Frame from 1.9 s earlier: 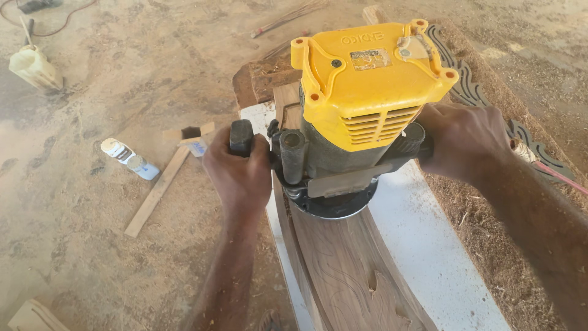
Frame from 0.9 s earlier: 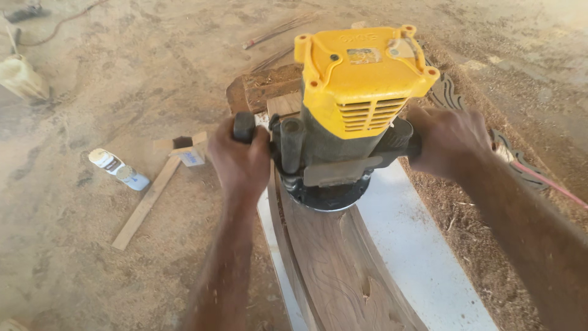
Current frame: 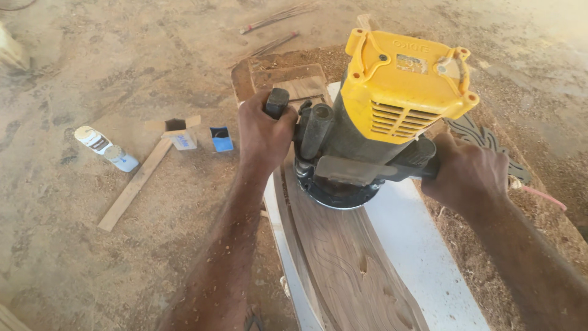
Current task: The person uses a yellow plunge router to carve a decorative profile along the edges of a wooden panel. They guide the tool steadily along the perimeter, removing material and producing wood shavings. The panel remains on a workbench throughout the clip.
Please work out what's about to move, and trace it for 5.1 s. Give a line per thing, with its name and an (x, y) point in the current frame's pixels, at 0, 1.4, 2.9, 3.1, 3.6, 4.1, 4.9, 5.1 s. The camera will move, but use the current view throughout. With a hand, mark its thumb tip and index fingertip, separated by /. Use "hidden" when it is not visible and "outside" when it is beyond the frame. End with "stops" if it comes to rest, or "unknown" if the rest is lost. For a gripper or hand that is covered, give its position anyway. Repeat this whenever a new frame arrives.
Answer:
yellow and black plunge router: (369, 125) (361, 105) (366, 125) (372, 126) (372, 106) (370, 104) (377, 127) (377, 131)
left hand: (287, 110)/(285, 113) (281, 94)/(276, 93) (275, 107)/(271, 108) (277, 109)/(273, 109) (284, 96)/(278, 95) (281, 97)/(276, 98) (285, 111)/(280, 113) (285, 117)/(282, 121)
right hand: (429, 168)/(440, 154) (422, 155)/(428, 138) (429, 170)/(437, 160) (432, 168)/(439, 159) (428, 143)/(433, 132) (426, 146)/(433, 132) (433, 169)/(439, 149) (435, 166)/(442, 154)

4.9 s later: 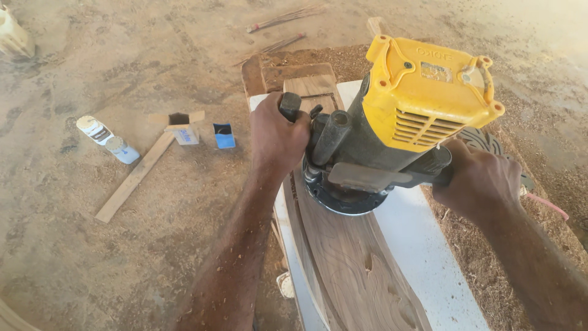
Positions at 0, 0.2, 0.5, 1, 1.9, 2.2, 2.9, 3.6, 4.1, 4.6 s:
yellow and black plunge router: (386, 131) (386, 135) (387, 140) (390, 145) (374, 152) (376, 152) (396, 122) (375, 131) (377, 134) (386, 141)
left hand: (298, 112)/(293, 114) (298, 118)/(294, 121) (299, 120)/(293, 120) (296, 127)/(291, 125) (281, 140)/(274, 137) (282, 144)/(276, 145) (303, 107)/(297, 103) (301, 102)/(296, 99) (304, 103)/(298, 101) (311, 105)/(307, 99)
right hand: (437, 175)/(444, 156) (439, 172)/(446, 161) (440, 176)/(449, 165) (440, 189)/(451, 172) (434, 178)/(433, 170) (441, 177)/(436, 167) (441, 164)/(448, 146) (430, 167)/(440, 163) (429, 175)/(440, 166) (438, 183)/(448, 178)

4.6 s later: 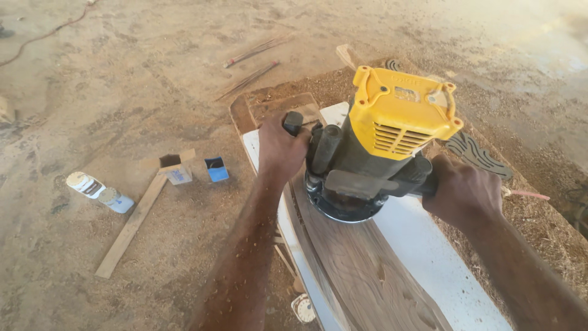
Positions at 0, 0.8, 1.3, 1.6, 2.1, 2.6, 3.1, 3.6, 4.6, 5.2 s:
yellow and black plunge router: (375, 150) (393, 171) (382, 148) (376, 132) (367, 122) (356, 111) (348, 109) (344, 100) (348, 99) (343, 105)
left hand: (301, 129)/(296, 123) (312, 150)/(309, 149) (307, 132)/(301, 133) (301, 120)/(292, 127) (295, 112)/(287, 119) (292, 101)/(281, 106) (285, 100)/(275, 104) (280, 96)/(273, 102) (292, 77)/(285, 82) (285, 78)/(279, 79)
right hand: (430, 180)/(438, 174) (450, 203)/(457, 205) (434, 186)/(449, 186) (428, 174)/(442, 171) (419, 168)/(433, 156) (411, 153)/(421, 147) (403, 150)/(410, 141) (394, 142)/(403, 132) (398, 151)/(409, 143) (399, 151)/(406, 140)

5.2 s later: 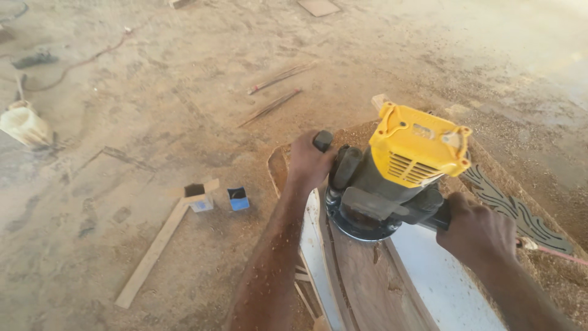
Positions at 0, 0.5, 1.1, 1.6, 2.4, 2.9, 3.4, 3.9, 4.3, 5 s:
yellow and black plunge router: (388, 175) (402, 192) (387, 175) (404, 189) (393, 168) (399, 160) (404, 166) (400, 158) (408, 165) (401, 157)
left hand: (331, 149)/(325, 148) (343, 170)/(336, 161) (329, 158)/(322, 158) (341, 171)/(332, 169) (333, 156)/(324, 157) (332, 151)/(325, 154) (335, 152)/(330, 155) (334, 149)/(328, 150) (341, 154)/(333, 156) (336, 145)/(329, 146)
right hand: (445, 224)/(452, 211) (458, 232)/(466, 228) (440, 209)/(451, 205) (450, 220)/(469, 223) (441, 212)/(456, 205) (441, 198)/(463, 199) (450, 200)/(465, 201) (448, 198)/(461, 193) (451, 207)/(469, 204) (447, 197)/(459, 190)

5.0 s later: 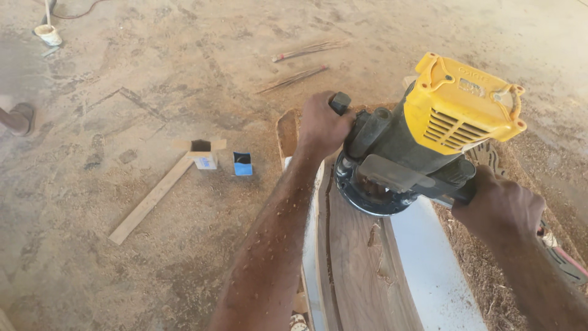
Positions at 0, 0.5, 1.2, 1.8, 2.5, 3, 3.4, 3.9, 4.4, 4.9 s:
yellow and black plunge router: (421, 140) (415, 141) (421, 138) (413, 138) (411, 140) (404, 145) (397, 148) (397, 150) (399, 153) (403, 154)
left hand: (350, 111)/(342, 112) (341, 115)/(334, 116) (344, 115)/(338, 115) (333, 121)/(327, 119) (326, 123)/(321, 118) (319, 127)/(312, 128) (314, 130)/(308, 134) (313, 132)/(308, 130) (314, 135)/(310, 137) (319, 129)/(314, 130)
right hand: (461, 195)/(476, 189) (459, 191)/(472, 178) (461, 194)/(476, 178) (455, 193)/(466, 166) (458, 188)/(461, 169) (448, 186)/(454, 170) (447, 183)/(450, 168) (449, 185)/(453, 171) (448, 186)/(454, 172) (449, 189)/(457, 179)

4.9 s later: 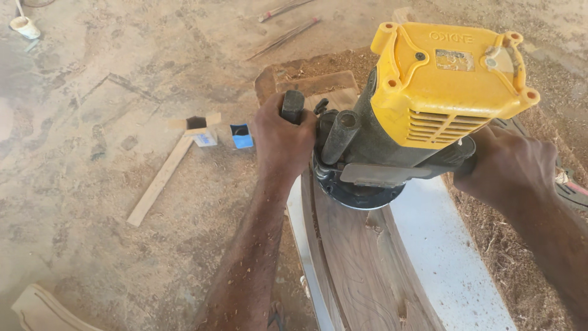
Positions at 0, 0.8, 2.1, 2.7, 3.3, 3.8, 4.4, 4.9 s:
yellow and black plunge router: (404, 124) (406, 115) (403, 92) (390, 65) (390, 74) (378, 46) (381, 60) (387, 77)
left hand: (303, 110)/(298, 112) (315, 96)/(310, 88) (330, 76)/(324, 72) (327, 50)/(321, 48) (328, 56)/(317, 49) (313, 31)/(306, 34) (306, 53)/(301, 50) (311, 72)/(308, 69)
right hand: (461, 155)/(469, 143) (464, 157)/(471, 134) (452, 129)/(460, 118) (436, 110)/(448, 99) (440, 117)/(452, 107) (428, 92)/(439, 80) (429, 97)/(439, 85) (435, 102)/(441, 92)

